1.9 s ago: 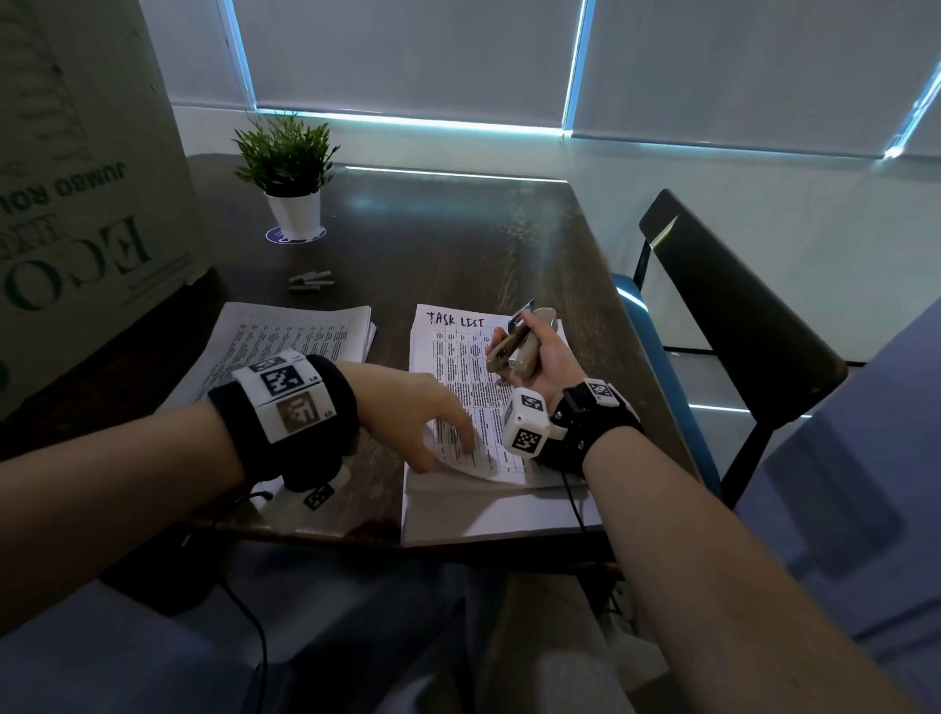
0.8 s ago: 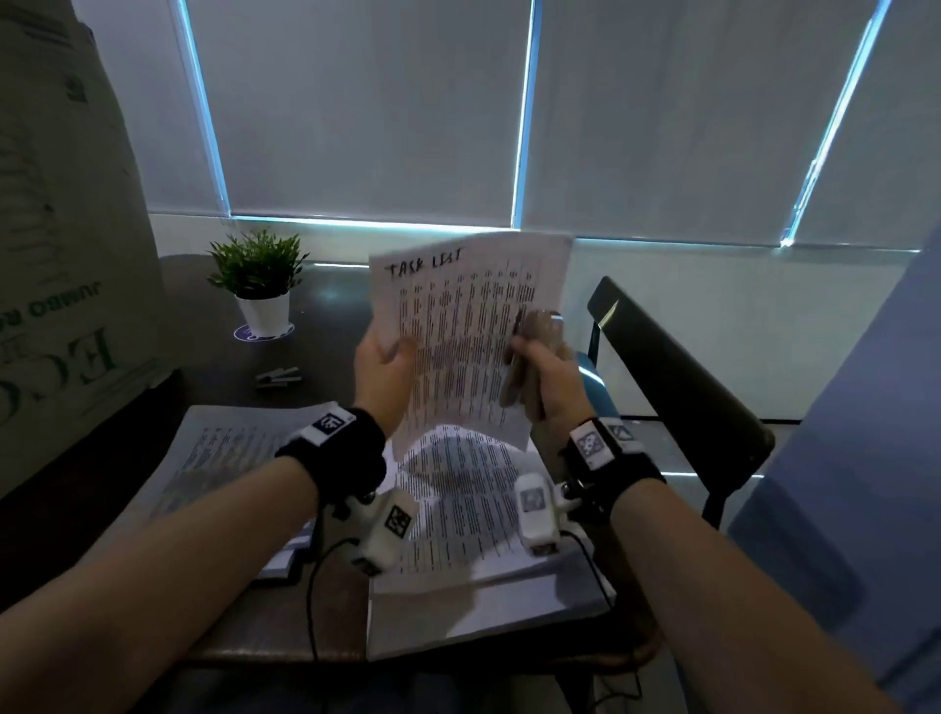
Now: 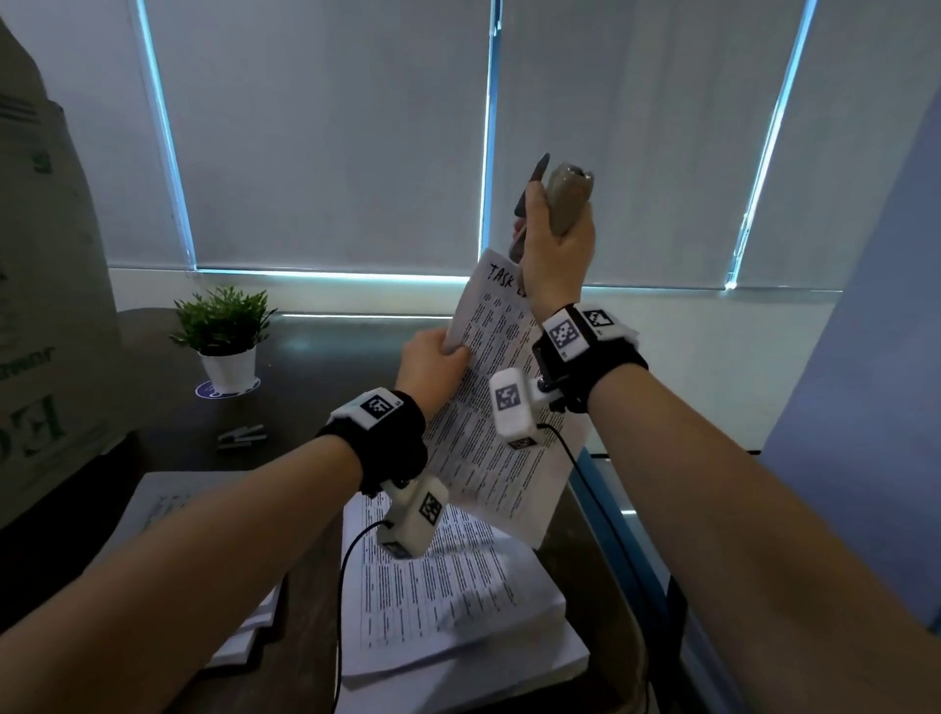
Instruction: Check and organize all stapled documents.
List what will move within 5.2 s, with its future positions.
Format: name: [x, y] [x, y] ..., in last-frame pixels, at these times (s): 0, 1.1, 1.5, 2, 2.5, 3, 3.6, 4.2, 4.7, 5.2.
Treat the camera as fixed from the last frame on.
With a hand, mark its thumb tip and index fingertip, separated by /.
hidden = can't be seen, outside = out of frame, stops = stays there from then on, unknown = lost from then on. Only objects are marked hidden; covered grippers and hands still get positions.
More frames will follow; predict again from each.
grey metal stapler: [556, 203] [471, 427] [466, 475] [465, 473] [464, 479] [464, 479] [470, 313] [434, 282] [463, 404] [459, 465]
document headed Task List: [497, 405] [365, 388] [344, 412] [328, 440] [328, 440] [328, 440] [328, 440] [328, 440] [328, 440] hidden
printed table document: [448, 581] [448, 581] [448, 581] [448, 581] [389, 573] [401, 565] [438, 507] [434, 495] [341, 399] [299, 453]
left hand: [461, 348]/[468, 358] [340, 405]/[342, 420] [325, 425]/[320, 429] [385, 683]/[433, 563] [389, 606]/[423, 570] [386, 486]/[356, 493] [415, 421]/[426, 411] [431, 408]/[439, 403] [323, 419]/[319, 432] [406, 494]/[411, 474]
right hand: [529, 188]/[535, 200] [497, 383]/[476, 403] [478, 443]/[452, 462] [479, 442]/[455, 466] [475, 447]/[455, 472] [479, 448]/[456, 469] [454, 291]/[450, 307] [412, 265]/[417, 307] [468, 374]/[460, 397] [480, 430]/[455, 458]

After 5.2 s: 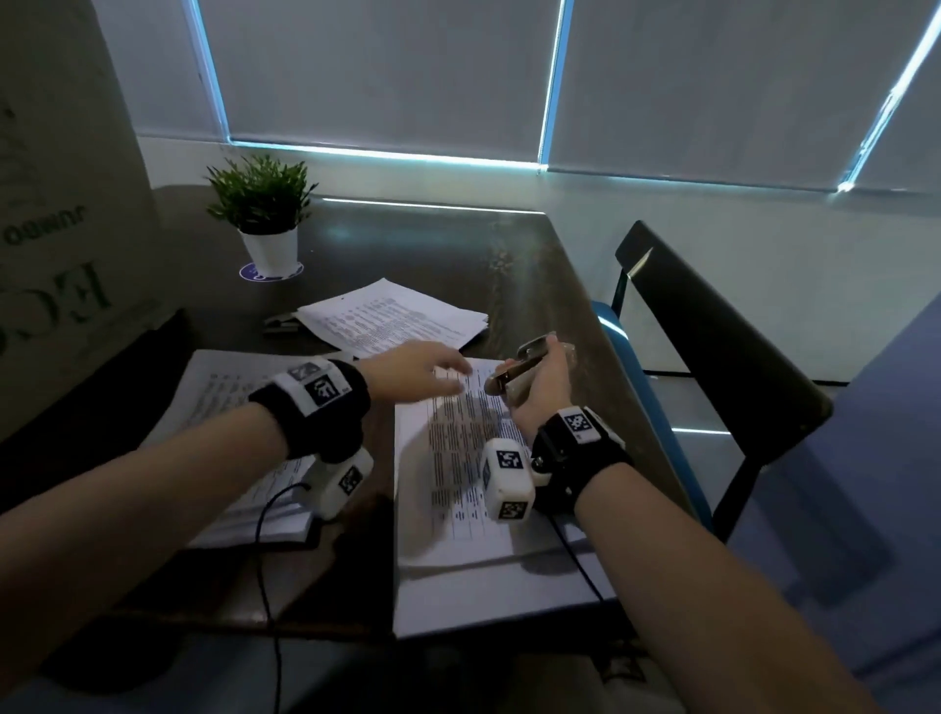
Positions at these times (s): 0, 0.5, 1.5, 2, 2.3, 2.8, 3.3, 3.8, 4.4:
grey metal stapler: [523, 369] [532, 384] [605, 273] [689, 203] [710, 30] [680, 26] [528, 354] [526, 388] [536, 399]
document with red heading: [468, 459] [468, 459] [508, 276] [543, 284] [591, 294] [597, 320] [392, 288] [353, 314] [353, 314]
printed table document: hidden hidden [502, 483] [502, 483] [502, 483] [502, 483] [502, 483] [502, 483] [471, 455]
left hand: [466, 395]/[471, 374] [468, 572]/[502, 486] [414, 256]/[418, 232] [458, 269]/[468, 273] [518, 246]/[521, 257] [548, 264]/[550, 259] [379, 308]/[364, 326] [480, 483]/[491, 444] [467, 554]/[501, 486]
right hand: [550, 332]/[519, 361] [560, 351]/[520, 374] [590, 236]/[569, 255] [644, 192]/[682, 191] outside/[681, 22] outside/[632, 64] [545, 315]/[524, 340] [540, 350]/[527, 371] [558, 361]/[536, 385]

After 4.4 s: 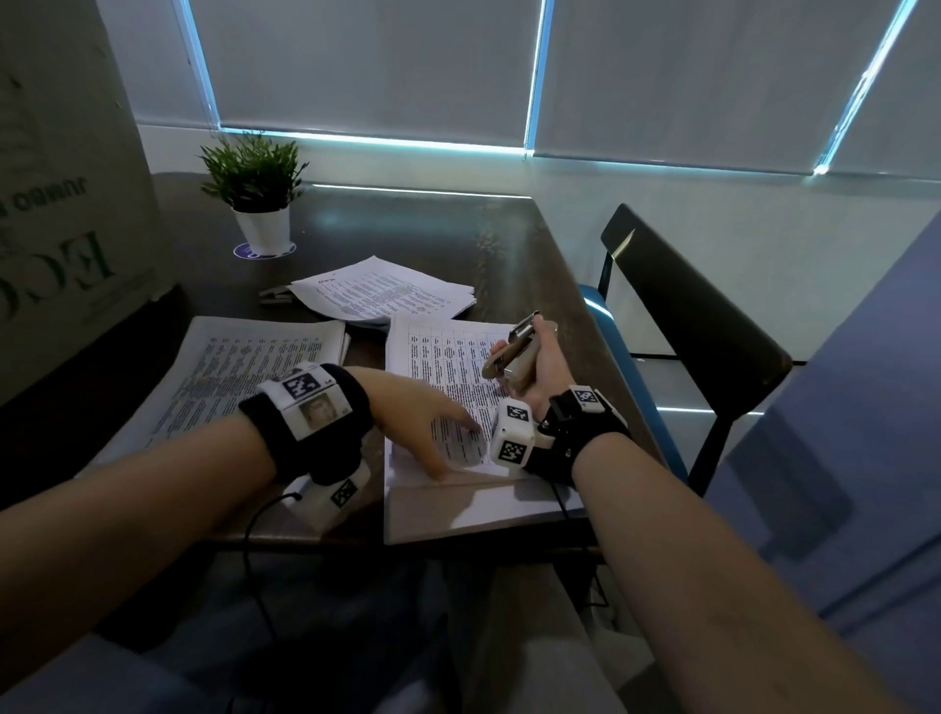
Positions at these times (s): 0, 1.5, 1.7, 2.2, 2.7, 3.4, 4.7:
grey metal stapler: [515, 350] [573, 270] [576, 222] outside outside outside [509, 345]
printed table document: [453, 395] [478, 267] [493, 198] [531, 218] [548, 219] [534, 204] [337, 249]
left hand: [449, 475]/[481, 423] [418, 262]/[414, 234] [406, 220]/[411, 201] [461, 206]/[468, 217] [486, 203]/[492, 216] [488, 202]/[495, 210] [445, 497]/[478, 414]
right hand: [534, 315]/[514, 338] [574, 220]/[551, 252] [569, 186]/[552, 206] outside/[660, 1] outside outside/[554, 23] [526, 310]/[514, 333]

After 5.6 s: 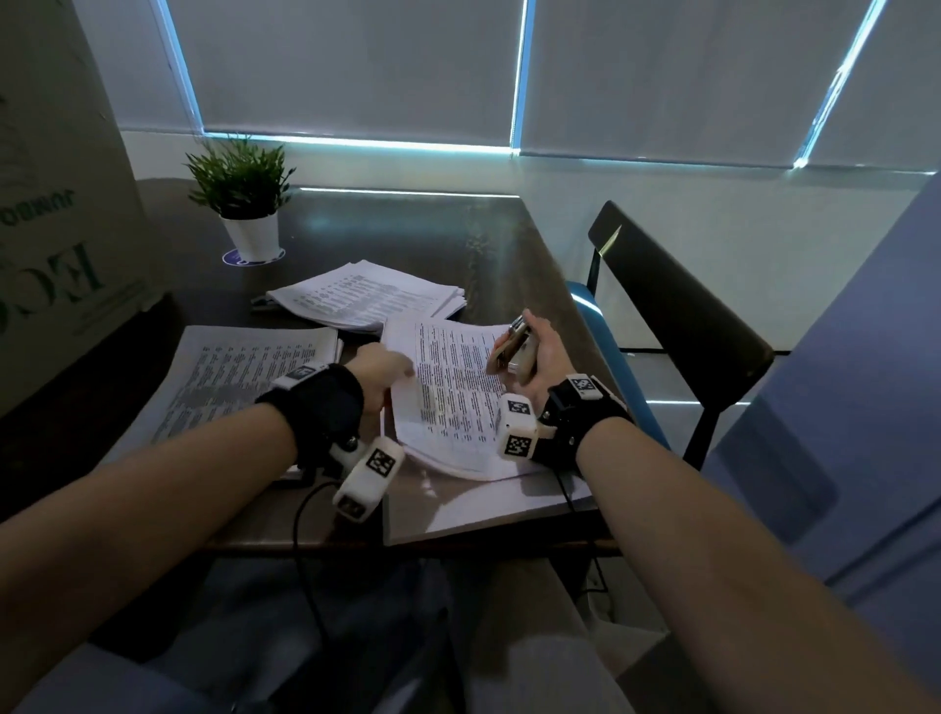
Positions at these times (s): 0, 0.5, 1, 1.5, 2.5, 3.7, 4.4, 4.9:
grey metal stapler: [516, 347] [557, 259] [548, 252] outside [505, 239] [513, 362] [551, 251] [652, 74]
printed table document: [456, 395] [481, 256] [489, 232] [532, 239] [388, 243] [342, 286] stops
document marked HR: hidden [480, 431] [480, 431] [480, 431] [480, 431] [457, 384] [467, 249] [501, 253]
left hand: [410, 363]/[415, 361] [408, 234]/[403, 220] [418, 247]/[425, 229] [474, 182]/[478, 188] [367, 275]/[361, 282] [443, 420]/[469, 386] [393, 244]/[397, 223] [437, 231]/[446, 235]
right hand: [524, 310]/[513, 333] [530, 233]/[534, 247] [518, 232]/[545, 226] outside [521, 195]/[505, 229] [529, 325]/[508, 348] [544, 221]/[531, 238] [604, 42]/[643, 53]

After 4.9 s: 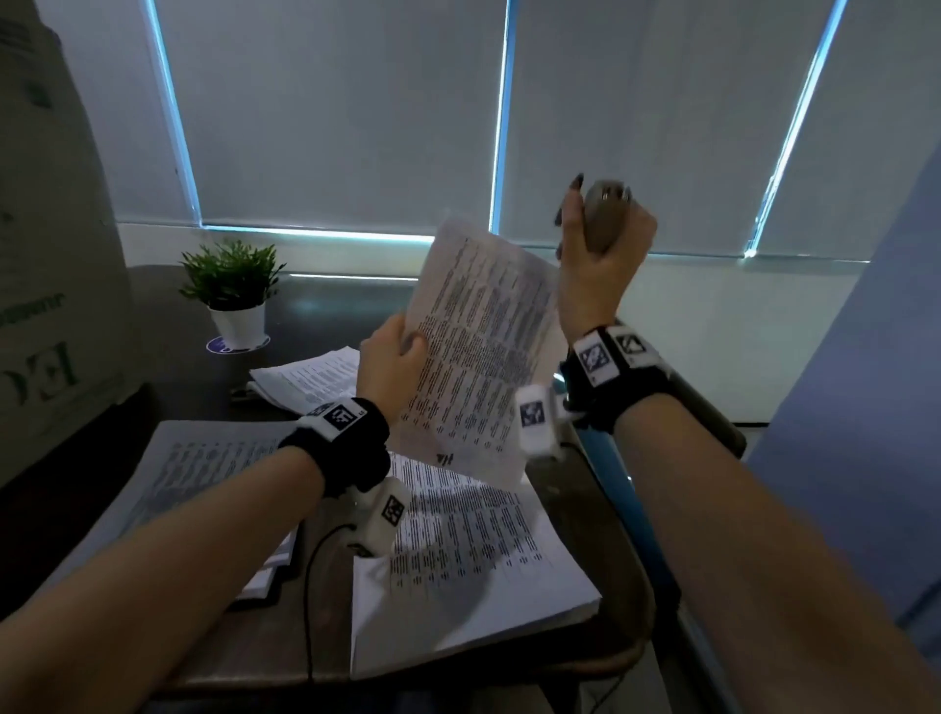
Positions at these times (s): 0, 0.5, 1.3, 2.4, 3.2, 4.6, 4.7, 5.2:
grey metal stapler: [600, 216] [555, 156] [489, 369] [411, 429] [418, 427] [446, 400] [468, 385] [469, 210]
document marked HR: [476, 353] [500, 371] [359, 345] [345, 369] stops
printed table document: [463, 552] [463, 552] [463, 552] [463, 552] [463, 552] [444, 516] [450, 508] [486, 444]
left hand: [415, 337]/[424, 341] [462, 322]/[465, 321] [310, 364]/[307, 368] [357, 439]/[370, 412] [357, 436]/[372, 409] [389, 435]/[407, 421] [383, 421]/[399, 404] [437, 333]/[431, 349]
right hand: [557, 192]/[591, 199] [532, 121]/[523, 165] [503, 339]/[483, 367] [387, 413]/[385, 422] [399, 408]/[396, 418] [430, 381]/[429, 392] [448, 359]/[449, 371] [445, 184]/[449, 201]

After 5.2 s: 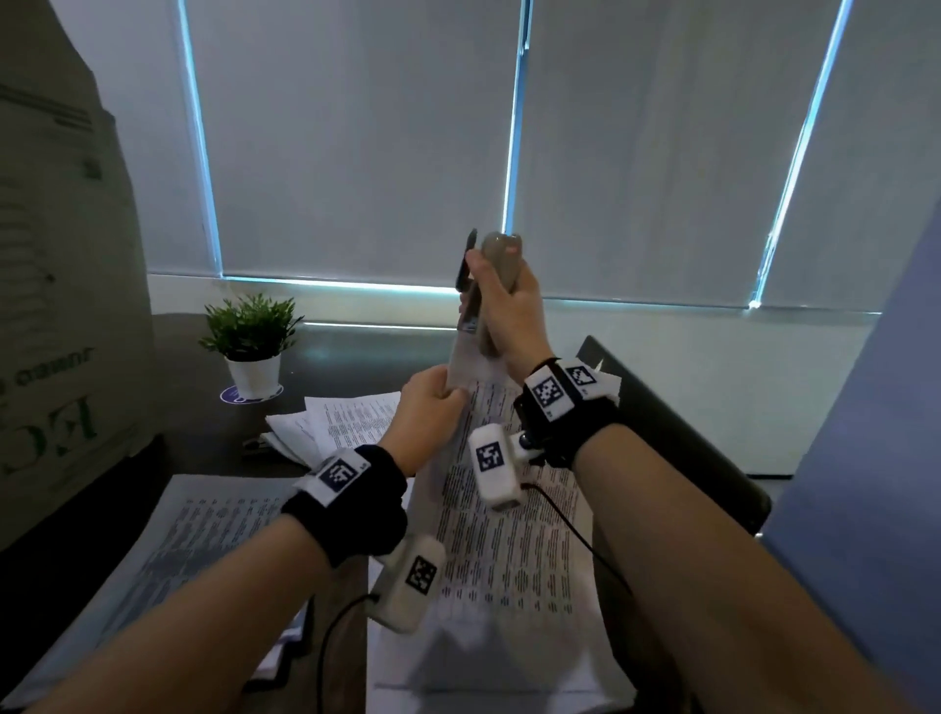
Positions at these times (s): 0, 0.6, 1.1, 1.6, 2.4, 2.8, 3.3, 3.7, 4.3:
grey metal stapler: [493, 277] [496, 257] [556, 417] [584, 417] [479, 414] [461, 493] [466, 494] [470, 486] [555, 370]
printed table document: [507, 508] [522, 516] [461, 375] [546, 417] [496, 414] [500, 427] [500, 427] [500, 427] hidden
printed table document: hidden hidden [477, 604] [477, 604] [477, 604] [477, 604] [463, 602] [457, 585] [484, 380]
left hand: [460, 394]/[452, 410] [487, 375]/[494, 369] [428, 373]/[423, 351] [422, 489]/[396, 475] [423, 517]/[403, 510] [416, 501]/[386, 503] [397, 525]/[386, 507] [406, 502]/[408, 491] [411, 349]/[415, 342]
right hand: [470, 253]/[472, 267] [474, 245]/[483, 279] [540, 375]/[532, 402] [572, 401]/[582, 421] [464, 396]/[473, 414] [436, 470]/[448, 493] [449, 466]/[453, 490] [454, 455]/[462, 484] [541, 339]/[533, 354]

